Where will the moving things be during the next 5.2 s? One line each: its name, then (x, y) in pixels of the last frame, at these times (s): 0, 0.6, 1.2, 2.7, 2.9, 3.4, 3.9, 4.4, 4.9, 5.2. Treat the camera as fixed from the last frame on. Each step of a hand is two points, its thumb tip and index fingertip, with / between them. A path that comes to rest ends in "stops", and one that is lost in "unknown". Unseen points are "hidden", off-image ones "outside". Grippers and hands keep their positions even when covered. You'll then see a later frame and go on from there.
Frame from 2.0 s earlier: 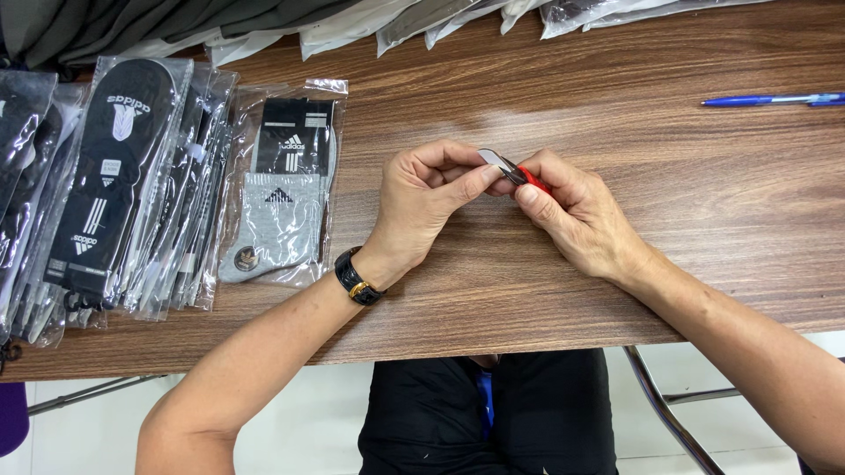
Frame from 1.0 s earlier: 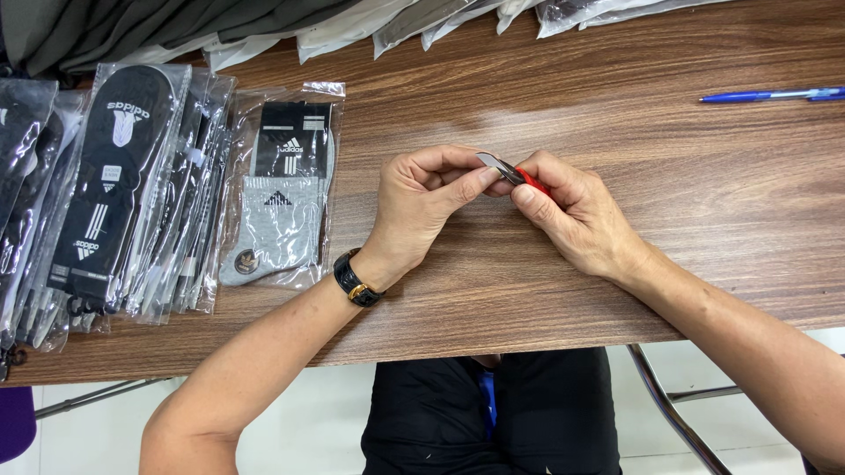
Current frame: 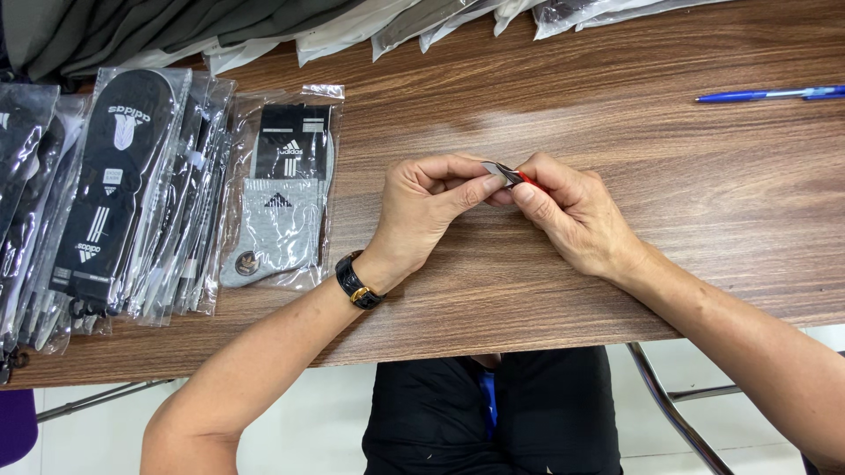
red thread snips: (524, 179) (525, 177) (550, 167) (517, 176) stops
small white paper cutout: (495, 172) (500, 175) (512, 180) (500, 172) stops
right hand: (517, 189)/(504, 196) (520, 189)/(509, 199) (527, 176)/(515, 182) (518, 187)/(502, 199) (518, 185)/(501, 200) (522, 185)/(501, 201) (521, 184)/(501, 201) (525, 181)/(513, 208) stops

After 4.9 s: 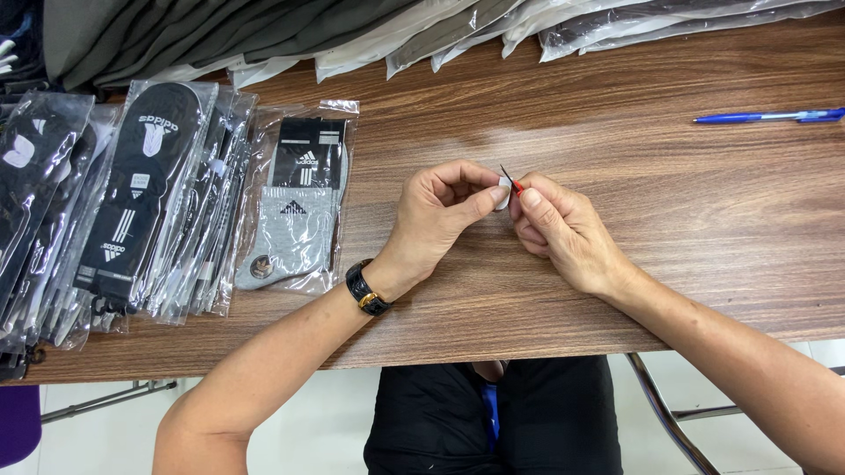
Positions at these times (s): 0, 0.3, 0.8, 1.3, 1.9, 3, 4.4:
small white paper cutout: (503, 191) (502, 188) (501, 185) (504, 182) (502, 182) (494, 176) (491, 182)

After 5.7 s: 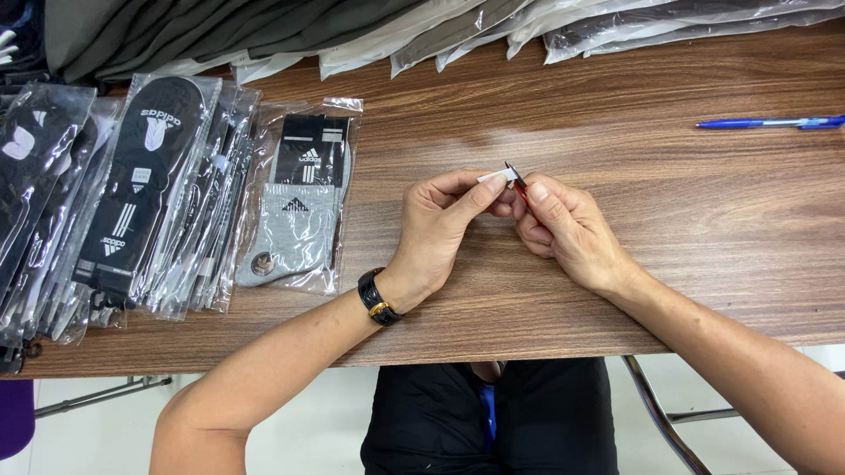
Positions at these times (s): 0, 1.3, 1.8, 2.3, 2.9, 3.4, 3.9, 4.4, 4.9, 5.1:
red thread snips: (523, 191) (521, 189) (521, 190) (524, 190) (527, 192) (526, 195) (525, 196) (564, 161) (570, 176) (569, 176)
small white paper cutout: (496, 175) (497, 176) (497, 176) (497, 180) (496, 183) (494, 186) (501, 190) (514, 173) (523, 186) (526, 185)
left hand: (496, 185)/(508, 182) (494, 185)/(507, 181) (494, 186)/(507, 183) (494, 187)/(505, 182) (493, 190)/(504, 184) (494, 192)/(505, 188) (498, 194)/(508, 191) (508, 184)/(522, 168) (509, 193)/(520, 183) (509, 194)/(519, 176)
right hand: (538, 186)/(519, 219) (540, 186)/(529, 223) (540, 186)/(531, 223) (539, 188)/(542, 224) (538, 189)/(542, 227) (536, 189)/(543, 229) (538, 190)/(540, 228) (552, 171)/(536, 184) (535, 188)/(533, 187) (534, 192)/(531, 185)

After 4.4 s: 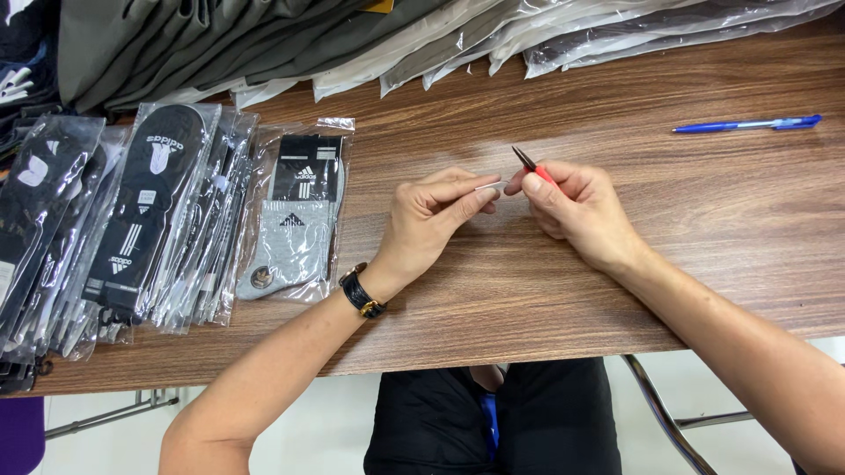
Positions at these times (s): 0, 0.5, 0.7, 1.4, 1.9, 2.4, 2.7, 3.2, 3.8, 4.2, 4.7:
red thread snips: (540, 173) (547, 187) (546, 187) (536, 191) (646, 105) (587, 115) stops
small white paper cutout: (491, 186) (502, 198) (505, 197) (500, 210) (500, 193) (505, 202) (510, 210) (505, 209) (510, 205) stops
blue ballpoint pen: (747, 125) (747, 125) (747, 125) (747, 125) (747, 125) (741, 121) (788, 172) (665, 185) (584, 222) (577, 228) (576, 231)
left hand: (486, 197)/(499, 181) (488, 205)/(498, 195) (488, 206)/(497, 188) (492, 209)/(494, 201) (480, 211)/(492, 193) (476, 242)/(503, 215) (475, 236)/(501, 212) (493, 312)/(503, 217) (493, 312)/(506, 217) (497, 308)/(508, 217) (496, 306)/(488, 210)
right hand: (528, 183)/(515, 196) (514, 200)/(513, 199) (513, 204)/(510, 197) (511, 202)/(509, 205) (614, 113)/(643, 101) (667, 141)/(691, 88) (773, 142)/(781, 147) (658, 204)/(649, 181) (547, 213)/(544, 210) (544, 225)/(542, 219) (541, 226)/(543, 222)

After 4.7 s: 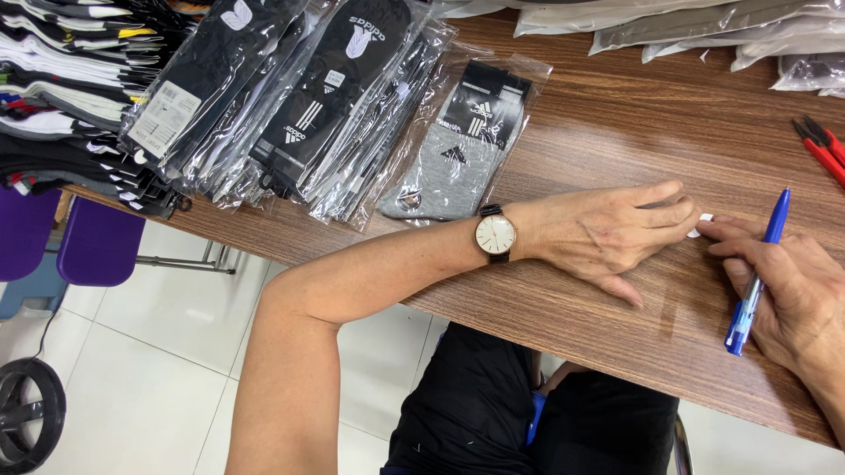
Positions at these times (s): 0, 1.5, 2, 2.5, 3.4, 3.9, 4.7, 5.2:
blue ballpoint pen: (758, 272) (755, 273) outside (826, 244) (804, 250) (807, 249) (815, 248) (818, 254)
left hand: (633, 316)/(660, 216) (649, 316)/(665, 236) (645, 314)/(676, 232) (640, 320)/(677, 237) (639, 318)/(679, 236) (637, 319)/(677, 238) (638, 317)/(672, 236) (643, 312)/(670, 236)
right hand: (722, 253)/(724, 250) (720, 258)/(721, 253) (796, 232)/(767, 226) (725, 238)/(742, 240) (709, 241)/(729, 244) (710, 237)/(731, 242) (719, 234)/(738, 240) (719, 243)/(737, 246)

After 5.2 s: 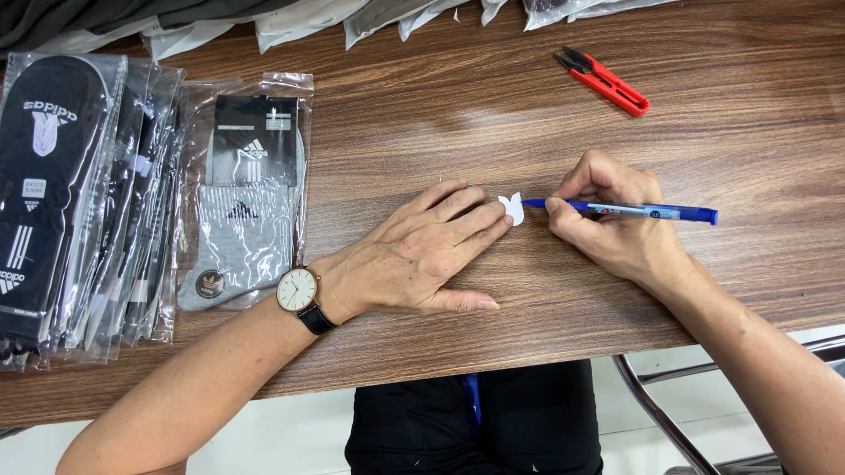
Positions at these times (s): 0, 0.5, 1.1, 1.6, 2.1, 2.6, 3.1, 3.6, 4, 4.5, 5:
small white paper cutout: (512, 208) (512, 209) (512, 208) (512, 209) (519, 224) stops
blue ballpoint pen: (619, 208) (622, 214) (619, 219) (638, 203) (623, 209) (621, 209) (618, 208) (615, 209) (613, 212) stops
left hand: (494, 314)/(502, 218) (495, 314)/(502, 218) (495, 314)/(503, 218) (491, 311)/(500, 222) (489, 312)/(506, 228) (489, 314)/(503, 231) (490, 314)/(502, 234) (490, 314)/(503, 234) (491, 313)/(505, 232) (490, 315)/(503, 230) (469, 254)/(503, 204)
right hand: (551, 206)/(567, 205) (551, 214)/(569, 210) (551, 223)/(568, 221) (560, 199)/(575, 199) (553, 215)/(568, 213) (550, 214)/(565, 212) (547, 210)/(562, 208) (543, 211)/(561, 208) (543, 216)/(558, 214) (543, 221)/(554, 220) (541, 221)/(552, 220)

